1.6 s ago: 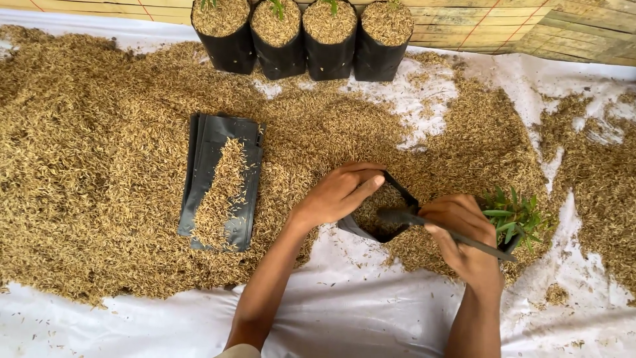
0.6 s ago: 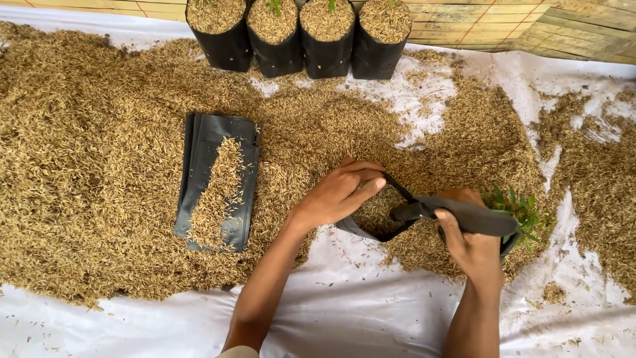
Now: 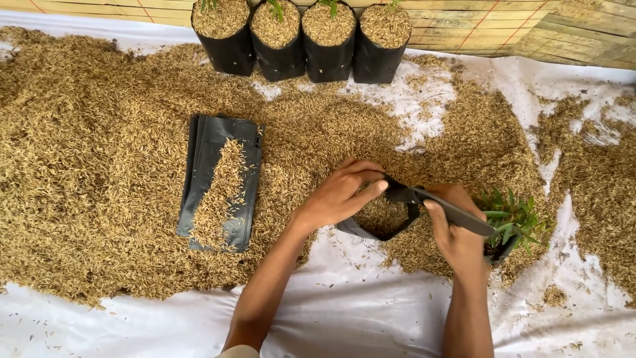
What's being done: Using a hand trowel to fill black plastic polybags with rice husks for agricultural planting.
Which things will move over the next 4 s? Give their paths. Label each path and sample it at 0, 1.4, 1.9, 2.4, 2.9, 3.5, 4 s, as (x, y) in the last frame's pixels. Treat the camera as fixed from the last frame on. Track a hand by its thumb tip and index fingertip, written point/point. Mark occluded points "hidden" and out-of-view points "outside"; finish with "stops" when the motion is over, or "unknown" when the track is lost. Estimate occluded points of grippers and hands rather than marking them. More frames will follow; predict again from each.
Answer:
black hand trowel: (440, 208) (456, 191) (448, 198) (451, 222) (424, 196) (454, 132) (412, 146)
left hand: (385, 187)/(382, 185) (383, 181)/(384, 178) (387, 184)/(385, 182) (386, 184)/(382, 181) (384, 183)/(373, 151) (379, 242)/(343, 174) (379, 239)/(349, 174)
right hand: (427, 197)/(421, 203) (438, 188)/(434, 181) (430, 192)/(430, 176) (425, 216)/(417, 209) (391, 211)/(400, 190) (485, 154)/(471, 122) (424, 156)/(413, 128)

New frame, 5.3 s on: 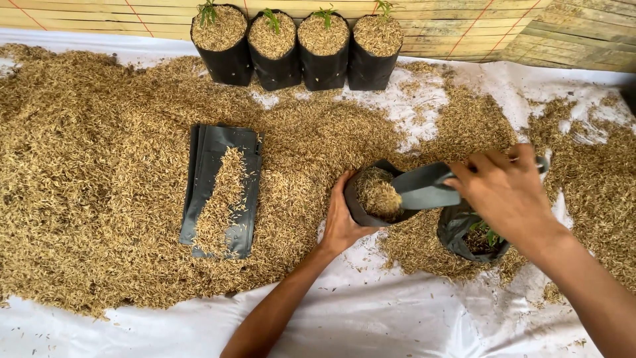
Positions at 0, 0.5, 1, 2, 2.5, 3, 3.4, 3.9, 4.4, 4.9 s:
black hand trowel: (442, 185) (465, 159) (413, 151) (435, 133) (398, 111) (419, 125) (515, 122) (437, 124) (340, 117) (382, 109)
right hand: (458, 184)/(457, 166) (477, 157)/(477, 159) (420, 156)/(419, 150) (445, 128)/(453, 115) (417, 124)/(412, 125) (441, 125)/(434, 116) (522, 134)/(537, 127) (458, 130)/(447, 117) (349, 125)/(338, 119) (403, 107)/(389, 102)

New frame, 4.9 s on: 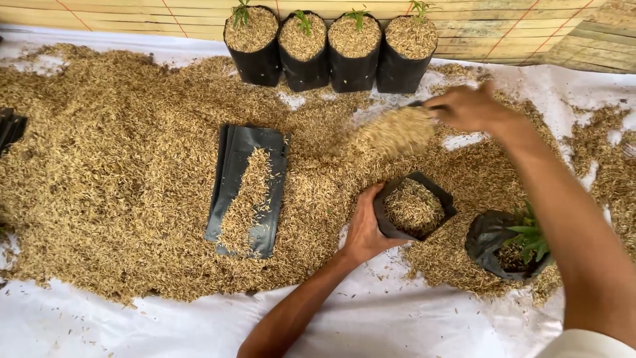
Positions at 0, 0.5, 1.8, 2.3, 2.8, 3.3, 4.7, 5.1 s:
black hand trowel: (412, 114) (389, 121) (443, 139) (453, 105) (347, 115) (346, 126) (334, 120) (390, 99)
right hand: (435, 113)/(420, 107) (402, 119)/(396, 115) (462, 149)/(452, 141) (483, 105)/(472, 92) (379, 139)/(368, 132) (370, 136)/(362, 132) (360, 120)/(350, 107) (405, 105)/(411, 98)

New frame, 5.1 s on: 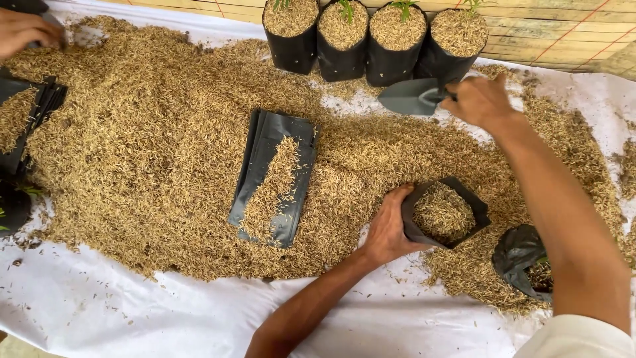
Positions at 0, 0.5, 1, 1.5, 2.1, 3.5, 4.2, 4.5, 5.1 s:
black hand trowel: (424, 96) (362, 121) (332, 84) (351, 111) (342, 108) (443, 131) (509, 156) (509, 160) (514, 173)
open black polybag with rice husks: (444, 213) (443, 213) (432, 218) (441, 212) (440, 213) (444, 212) (443, 213) (443, 212) (448, 216)
left hand: (435, 249)/(408, 187) (436, 248)/(408, 186) (434, 248)/(408, 188) (436, 245)/(408, 188) (435, 246)/(408, 188) (438, 248)/(411, 187) (437, 249)/(408, 187) (437, 248)/(408, 187) (450, 187)/(437, 151)
right hand: (441, 104)/(448, 97) (372, 128)/(370, 106) (365, 108)/(363, 88) (384, 107)/(367, 101) (374, 108)/(363, 99) (463, 144)/(459, 139) (524, 163)/(533, 179) (526, 173)/(538, 156) (532, 178)/(545, 175)

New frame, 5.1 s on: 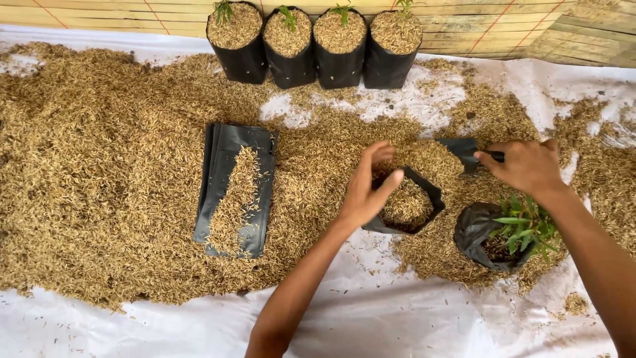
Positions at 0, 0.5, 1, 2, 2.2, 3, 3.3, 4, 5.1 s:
black hand trowel: (463, 155) (484, 151) (457, 198) (500, 137) (482, 173) (494, 190) (476, 193) (470, 204) (474, 194)
left hand: (401, 174)/(388, 142) (389, 187)/(378, 178) (373, 185)/(383, 180) (380, 187)/(402, 175) (383, 189)/(406, 179) (383, 183)/(387, 175) (383, 182)/(384, 181) (378, 179)/(381, 178) (385, 181)/(385, 178)
right hand: (478, 157)/(490, 153) (500, 151)/(514, 150) (470, 199)/(484, 185) (488, 166)/(494, 144) (458, 180)/(466, 158) (472, 188)/(471, 174) (448, 191)/(445, 181) (444, 201)/(438, 194) (457, 195)/(464, 183)

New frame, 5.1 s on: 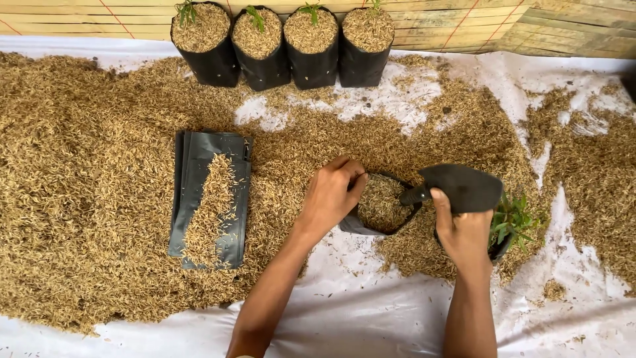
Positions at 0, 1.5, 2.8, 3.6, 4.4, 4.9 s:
black hand trowel: (452, 189) (429, 202) (447, 220) (456, 217) (448, 198) (452, 205)
left hand: (364, 181)/(363, 178) (365, 180)/(378, 171) (368, 184)/(379, 177) (375, 179)/(377, 180) (379, 179)/(380, 180) (379, 177)/(379, 182)
right hand: (436, 191)/(442, 178) (406, 190)/(409, 187) (424, 212)/(412, 199) (424, 205)/(424, 205) (428, 193)/(436, 182) (430, 199)/(429, 186)

